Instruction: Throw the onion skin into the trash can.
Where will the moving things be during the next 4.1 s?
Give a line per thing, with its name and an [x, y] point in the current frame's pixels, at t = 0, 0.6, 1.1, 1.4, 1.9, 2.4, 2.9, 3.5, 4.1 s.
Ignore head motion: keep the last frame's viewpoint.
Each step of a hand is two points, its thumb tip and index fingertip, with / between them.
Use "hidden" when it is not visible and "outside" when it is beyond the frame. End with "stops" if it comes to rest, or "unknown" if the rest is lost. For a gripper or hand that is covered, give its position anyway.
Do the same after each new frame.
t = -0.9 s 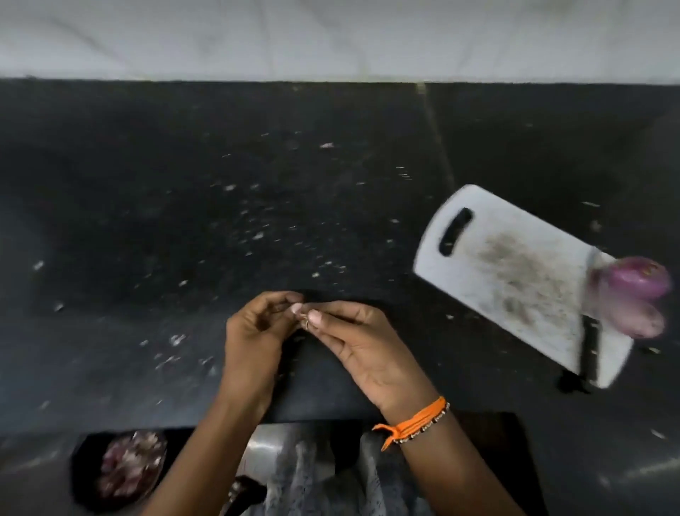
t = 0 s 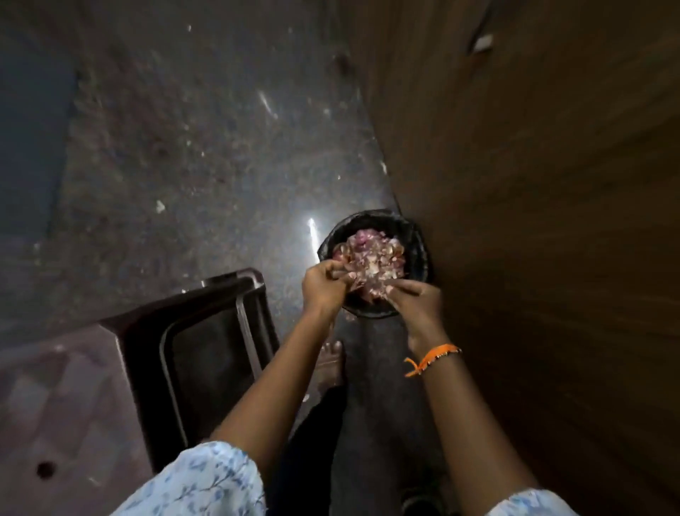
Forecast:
left hand: [351, 281]/[356, 274] [361, 269]/[377, 280] [581, 435]/[620, 466] unknown
right hand: [385, 293]/[383, 286] [399, 289]/[390, 281] [644, 512]/[624, 463] unknown

